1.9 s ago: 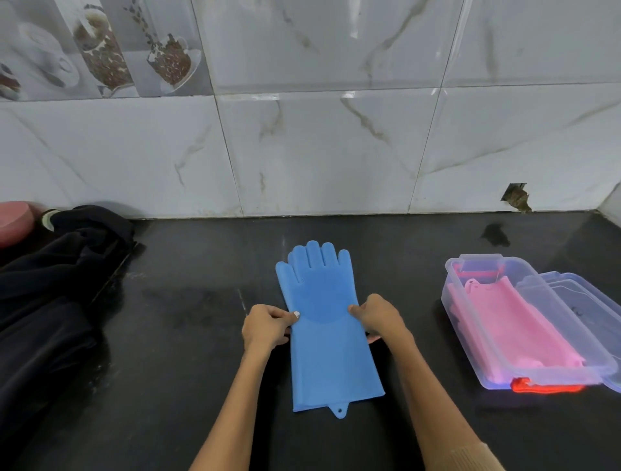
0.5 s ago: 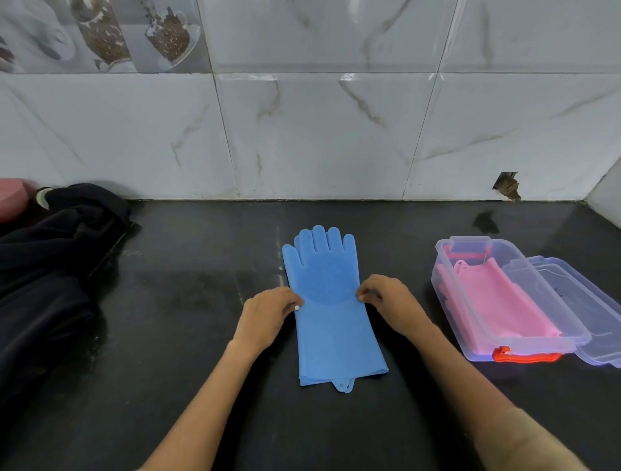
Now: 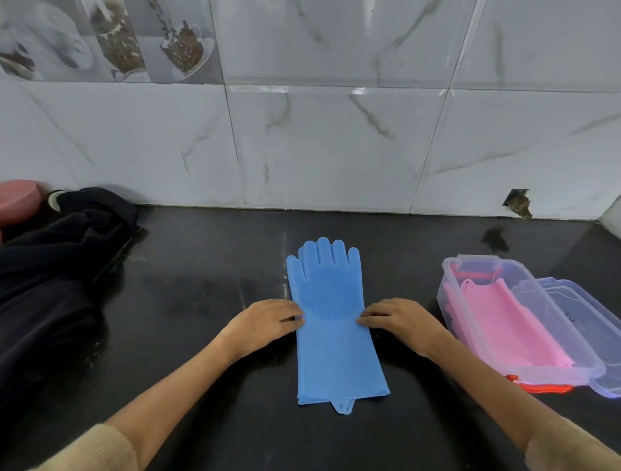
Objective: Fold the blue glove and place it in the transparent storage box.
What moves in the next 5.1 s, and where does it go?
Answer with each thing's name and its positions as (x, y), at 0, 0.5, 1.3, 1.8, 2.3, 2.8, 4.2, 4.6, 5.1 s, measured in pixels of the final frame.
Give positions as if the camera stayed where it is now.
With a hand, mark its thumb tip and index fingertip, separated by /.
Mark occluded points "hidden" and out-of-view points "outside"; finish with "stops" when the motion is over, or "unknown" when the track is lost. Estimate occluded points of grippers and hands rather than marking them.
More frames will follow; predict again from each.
blue rubber glove: (334, 326) (335, 325) (335, 325) (335, 324) (332, 306) (323, 277) (316, 275) (316, 274) (322, 276)
left hand: (291, 330)/(307, 315) (276, 347)/(298, 330) (273, 360)/(300, 337) (278, 360)/(300, 337) (299, 308)/(297, 310) (297, 294)/(299, 294) (290, 272)/(281, 273) (289, 273)/(279, 276) (291, 269)/(281, 270)
right hand: (379, 337)/(357, 322) (372, 327)/(357, 320) (379, 341)/(359, 327) (374, 328)/(357, 319) (363, 292)/(360, 295) (346, 267)/(354, 286) (344, 253)/(347, 262) (341, 253)/(349, 262) (353, 276)/(365, 292)

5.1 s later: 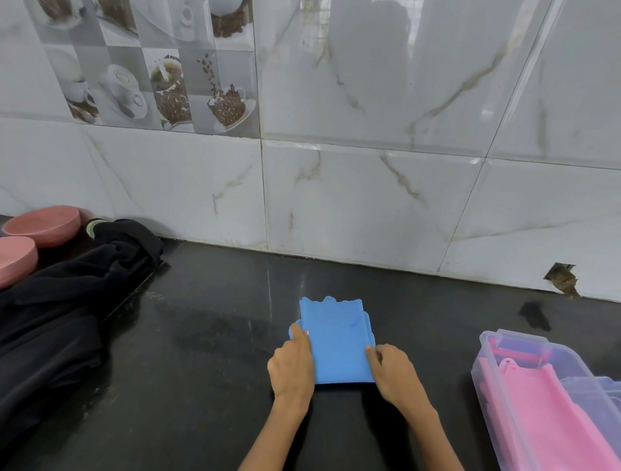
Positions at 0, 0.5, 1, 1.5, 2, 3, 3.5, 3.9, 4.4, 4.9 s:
blue rubber glove: (337, 342) (332, 339) (331, 351) (348, 373) (563, 387) (543, 382) (526, 378) (506, 407) (387, 368) (332, 357)
transparent storage box with red buckles: (548, 410) (548, 410) (548, 410) (548, 410) (548, 410) (547, 424) (536, 423) (514, 421) (390, 391) (341, 379)
left hand: (304, 330)/(294, 328) (315, 335)/(289, 345) (310, 337)/(301, 346) (323, 352)/(322, 356) (525, 369)/(510, 347) (528, 388)/(517, 399) (508, 413)/(503, 359) (491, 408)/(484, 353) (373, 377)/(372, 331) (340, 374)/(332, 323)
right hand: (371, 345)/(383, 368) (359, 336)/(372, 351) (358, 342)/(362, 349) (379, 355)/(383, 355) (596, 364)/(581, 368) (536, 399)/(585, 365) (509, 384)/(519, 356) (484, 369)/(496, 334) (370, 362)/(379, 327) (333, 357)/(344, 316)

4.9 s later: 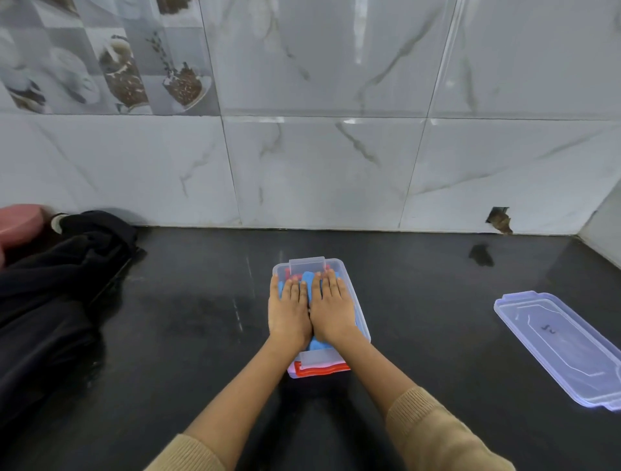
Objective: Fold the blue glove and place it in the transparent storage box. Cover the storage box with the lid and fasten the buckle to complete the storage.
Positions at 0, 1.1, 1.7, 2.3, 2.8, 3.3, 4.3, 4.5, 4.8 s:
transparent box lid: (566, 348) (566, 348) (490, 302) (312, 264) (319, 308) (321, 315) (321, 311) (319, 305) (315, 295)
left hand: (318, 316)/(307, 276) (510, 364)/(504, 333) (455, 319)/(461, 305) (277, 273)/(268, 258) (285, 318)/(272, 300) (284, 331)/(282, 308) (281, 263)/(281, 273) (283, 258)/(284, 272) (295, 240)/(283, 263)
right hand: (311, 304)/(317, 269) (537, 363)/(562, 352) (461, 295)/(462, 301) (360, 260)/(356, 248) (358, 309)/(366, 289) (365, 319)/(362, 297) (337, 258)/(336, 275) (339, 251)/(333, 273) (333, 244)/(330, 263)

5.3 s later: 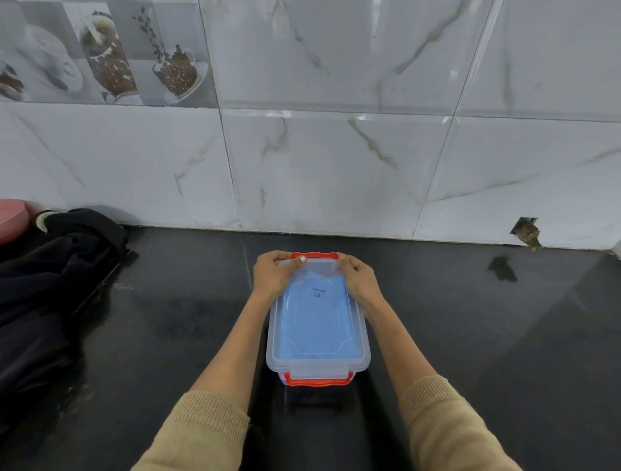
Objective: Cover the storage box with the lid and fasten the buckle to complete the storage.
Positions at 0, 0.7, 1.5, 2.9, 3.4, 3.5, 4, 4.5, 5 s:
transparent storage box with red buckles: (317, 324) (317, 328) (316, 336) (317, 339) (316, 343) (317, 342) (317, 341) (317, 349) (313, 333)
transparent box lid: (317, 314) (317, 318) (315, 323) (316, 325) (316, 326) (317, 326) (316, 323) (317, 329) (313, 319)
left hand: (305, 256)/(297, 256) (302, 260)/(295, 260) (301, 349)/(308, 337) (289, 390)/(287, 357) (289, 382)/(290, 357) (290, 383)/(291, 358) (286, 368)/(289, 358) (269, 334)/(280, 320) (316, 261)/(307, 240)
right hand: (341, 255)/(333, 256) (340, 257)/(334, 259) (333, 338)/(324, 327) (351, 397)/(341, 358) (347, 378)/(341, 355) (345, 378)/(343, 357) (343, 368)/(342, 360) (375, 333)/(361, 323) (290, 344)/(315, 316)

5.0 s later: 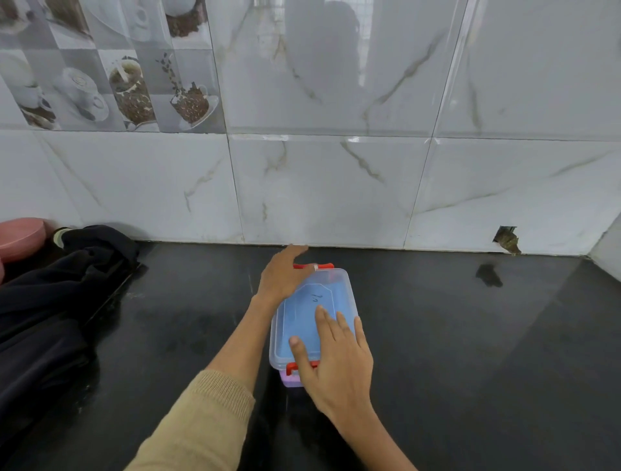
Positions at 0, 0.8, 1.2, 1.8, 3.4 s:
blue rubber glove: (309, 316) (325, 309) (327, 316) (326, 316) (504, 380)
transparent storage box with red buckles: (312, 328) (324, 323) (327, 331) (327, 330) (499, 391)
transparent box lid: (312, 316) (326, 306) (328, 314) (327, 315) (504, 377)
left hand: (314, 265)/(306, 247) (282, 295)/(271, 278) (277, 297)/(281, 286) (261, 311)/(295, 310) (456, 361)/(470, 362)
right hand: (292, 333)/(314, 312) (370, 300)/(379, 280) (375, 294)/(364, 290) (387, 311)/(364, 306) (539, 436)/(580, 451)

